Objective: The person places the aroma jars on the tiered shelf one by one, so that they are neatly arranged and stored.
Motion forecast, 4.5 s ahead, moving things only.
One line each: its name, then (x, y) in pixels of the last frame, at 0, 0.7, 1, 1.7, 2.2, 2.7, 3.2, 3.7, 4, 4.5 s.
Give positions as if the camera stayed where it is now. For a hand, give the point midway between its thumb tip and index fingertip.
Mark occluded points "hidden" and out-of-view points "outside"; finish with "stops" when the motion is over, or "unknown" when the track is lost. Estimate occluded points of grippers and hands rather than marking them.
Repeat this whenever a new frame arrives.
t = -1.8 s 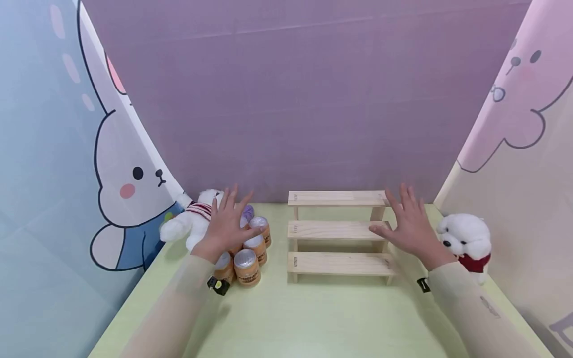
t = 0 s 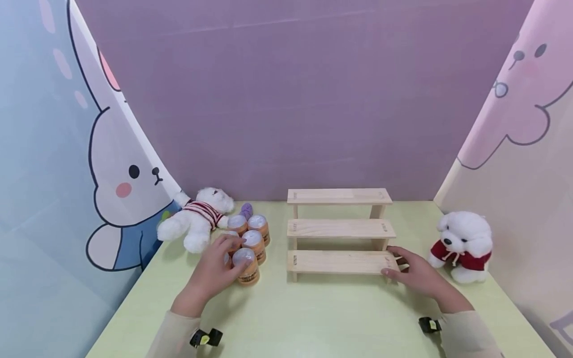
orange aroma jar with silver lid: (247, 266) (247, 267) (253, 269) (263, 272) (263, 271) (263, 271) (263, 269) (261, 254) (267, 241) (276, 224)
left hand: (244, 253) (248, 263) (255, 265) (264, 268) (264, 267) (264, 267) (263, 266) (263, 250) (268, 236) (276, 217)

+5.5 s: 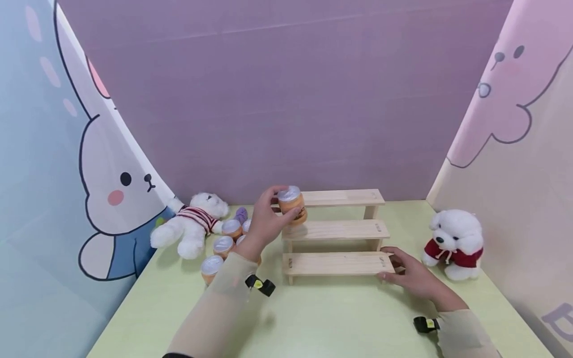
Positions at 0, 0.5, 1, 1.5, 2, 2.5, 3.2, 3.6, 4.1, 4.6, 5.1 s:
orange aroma jar with silver lid: (292, 205) (305, 199) (321, 193) (332, 189) (336, 187) (340, 186) (345, 185) stops
left hand: (293, 199) (307, 193) (323, 188) (334, 184) (335, 185) (335, 185) (339, 189) (339, 189) (337, 189) (329, 193) (320, 201)

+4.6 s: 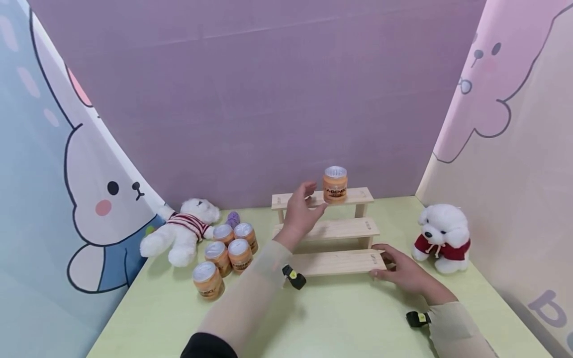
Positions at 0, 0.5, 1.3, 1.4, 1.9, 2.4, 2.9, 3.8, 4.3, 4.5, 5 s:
left hand: (319, 193) (311, 202) (304, 227) (303, 231) (288, 248) (274, 255) (250, 257) (222, 262) (211, 265) (210, 267) (208, 276)

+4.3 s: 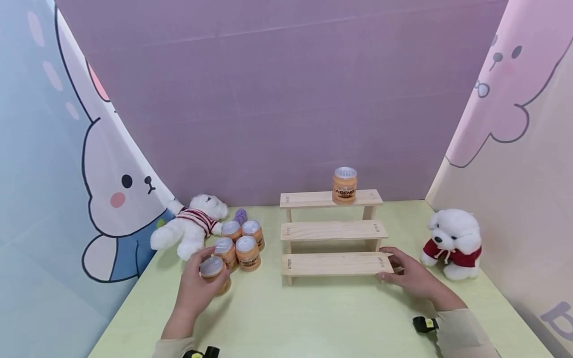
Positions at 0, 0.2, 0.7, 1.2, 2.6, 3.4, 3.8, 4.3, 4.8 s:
orange aroma jar with silver lid: (215, 274) (215, 275) (216, 274) (218, 274) (217, 273) (213, 257) (228, 240) (255, 217) (262, 210)
left hand: (218, 260) (217, 262) (215, 271) (216, 269) (214, 264) (209, 249) (225, 233) (253, 211) (260, 201)

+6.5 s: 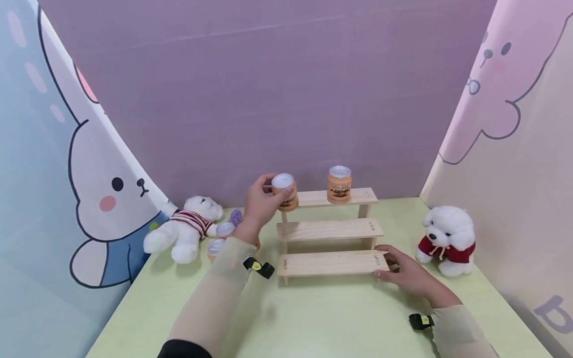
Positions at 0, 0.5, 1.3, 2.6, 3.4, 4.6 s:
orange aroma jar with silver lid: (285, 192) (290, 191) (290, 190) (303, 187) stops
left hand: (284, 183) (290, 181) (285, 191) (298, 191) (298, 191) (281, 202)

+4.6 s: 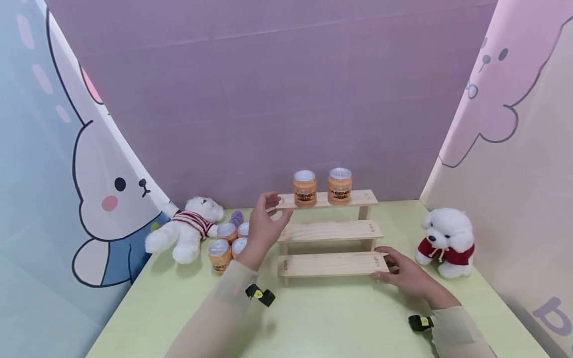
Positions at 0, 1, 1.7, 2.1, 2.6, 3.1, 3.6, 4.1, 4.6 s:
orange aroma jar with silver lid: (240, 250) (240, 250) (240, 250) (245, 254) (247, 256) (249, 259) stops
left hand: (283, 202) (266, 236) (248, 246) (250, 250) (252, 253) (250, 252) (248, 258) stops

